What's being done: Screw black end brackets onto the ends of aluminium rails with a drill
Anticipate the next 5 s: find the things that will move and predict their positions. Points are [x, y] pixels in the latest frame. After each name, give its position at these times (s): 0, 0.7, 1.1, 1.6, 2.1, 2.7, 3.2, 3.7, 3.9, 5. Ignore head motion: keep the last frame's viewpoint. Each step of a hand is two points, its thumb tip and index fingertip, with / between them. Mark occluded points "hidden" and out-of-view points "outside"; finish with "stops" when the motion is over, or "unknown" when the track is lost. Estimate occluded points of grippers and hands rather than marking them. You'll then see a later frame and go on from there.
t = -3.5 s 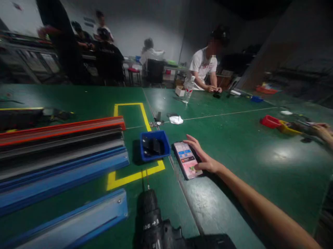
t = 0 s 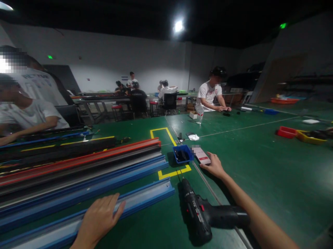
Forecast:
red-edged aluminium rail: [86, 159] [86, 159] [86, 159] [86, 159] [86, 159] [86, 159] [86, 159] [86, 159] [86, 159] [8, 177]
blue-edged silver aluminium rail: [94, 218] [100, 212] [94, 215] [102, 211] [101, 213] [88, 218] [80, 221] [30, 244] stops
left hand: [124, 204]/[119, 196] [121, 205]/[119, 198] [121, 203]/[119, 197] [117, 205]/[118, 200] [119, 203]/[118, 201] [120, 201]/[119, 202] [120, 200]/[119, 203] [121, 194]/[119, 197] [111, 182]/[111, 183] [79, 163]/[79, 159]

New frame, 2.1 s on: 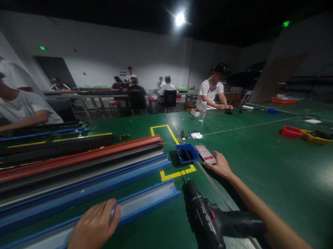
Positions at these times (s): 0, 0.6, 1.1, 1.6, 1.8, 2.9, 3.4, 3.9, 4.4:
red-edged aluminium rail: [86, 154] [86, 154] [86, 154] [86, 154] [86, 154] outside [13, 170] outside outside
blue-edged silver aluminium rail: [96, 218] [82, 223] [72, 227] outside stops
left hand: [117, 208]/[116, 205] [118, 205]/[117, 206] [119, 204]/[117, 207] [119, 197]/[118, 200] [108, 183]/[107, 185] [72, 161]/[72, 157] [68, 154]/[68, 150] [56, 151]/[56, 146] [35, 162]/[36, 155]

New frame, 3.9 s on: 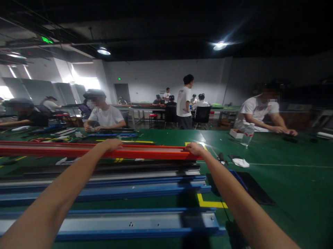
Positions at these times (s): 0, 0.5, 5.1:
red-edged aluminium rail: [94, 150] [85, 166] outside
left hand: [121, 150]/[121, 147] [112, 156]/[113, 152] outside
right hand: [185, 152]/[185, 150] [186, 158]/[187, 154] outside/[284, 243]

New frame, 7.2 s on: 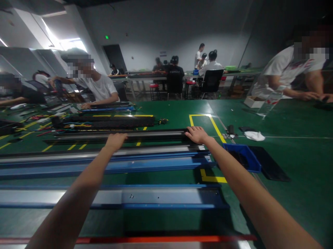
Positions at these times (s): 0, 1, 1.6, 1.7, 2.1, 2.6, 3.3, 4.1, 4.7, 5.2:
dark-edged silver aluminium rail: [96, 153] [96, 153] [95, 153] [95, 152] [97, 151] [96, 147] [97, 144] [95, 142] stops
blue aluminium rail: [99, 166] [99, 166] [99, 166] [99, 166] [99, 166] [99, 166] [99, 166] [99, 166] [81, 173] [83, 169]
left hand: [126, 142]/[125, 138] [122, 149]/[124, 148] [122, 147]/[123, 149] [122, 146]/[123, 148] [123, 144]/[124, 145] [125, 140]/[127, 138] [125, 140]/[127, 140] [123, 151]/[125, 144] [116, 157]/[115, 159] [117, 154]/[117, 156]
right hand: [187, 135]/[187, 130] [184, 142]/[185, 130] [184, 140]/[185, 131] unknown

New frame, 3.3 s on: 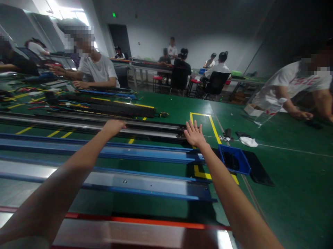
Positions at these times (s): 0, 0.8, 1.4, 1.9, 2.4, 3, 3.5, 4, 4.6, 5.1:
blue aluminium rail: [99, 150] [99, 150] [75, 153] [76, 150] [80, 145] [81, 144] [98, 141] [105, 143] [97, 144] [97, 144]
blue-edged silver aluminium rail: [104, 178] [104, 178] [104, 178] [104, 178] [104, 178] [104, 178] [104, 178] [104, 178] [104, 178] [92, 182]
left hand: [123, 127]/[125, 127] [121, 138]/[123, 131] [112, 142]/[111, 144] [114, 140]/[113, 142] [116, 136]/[116, 138] [118, 133]/[121, 130] [118, 137]/[116, 134] [117, 138]/[117, 133] [127, 144]/[127, 138] [133, 173]/[126, 171]
right hand: [185, 131]/[187, 122] [188, 140]/[189, 130] [188, 148]/[190, 138] [185, 149]/[188, 138] [188, 144]/[190, 135] [187, 141]/[189, 132] [186, 141]/[186, 136] stops

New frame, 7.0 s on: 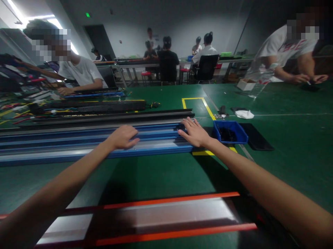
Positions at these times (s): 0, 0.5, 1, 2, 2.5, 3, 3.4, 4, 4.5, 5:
red-edged aluminium rail: [120, 222] [120, 222] [120, 222] [119, 217] [105, 195] [99, 192] [93, 190] [83, 193] stops
black end bracket: hidden hidden hidden hidden hidden hidden [225, 132] [223, 134] [193, 165] [194, 159]
left hand: [138, 139]/[136, 137] [138, 137]/[133, 138] [139, 136]/[133, 138] [199, 235]/[190, 193] [146, 204]/[151, 177] unknown
right hand: [178, 131]/[181, 122] [179, 128]/[184, 131] [180, 127]/[186, 133] [187, 124]/[190, 128] [233, 121]/[228, 122] [225, 127]/[229, 130] [226, 132]/[229, 134] [222, 133]/[220, 128] [201, 171]/[200, 169] [199, 174]/[189, 151]

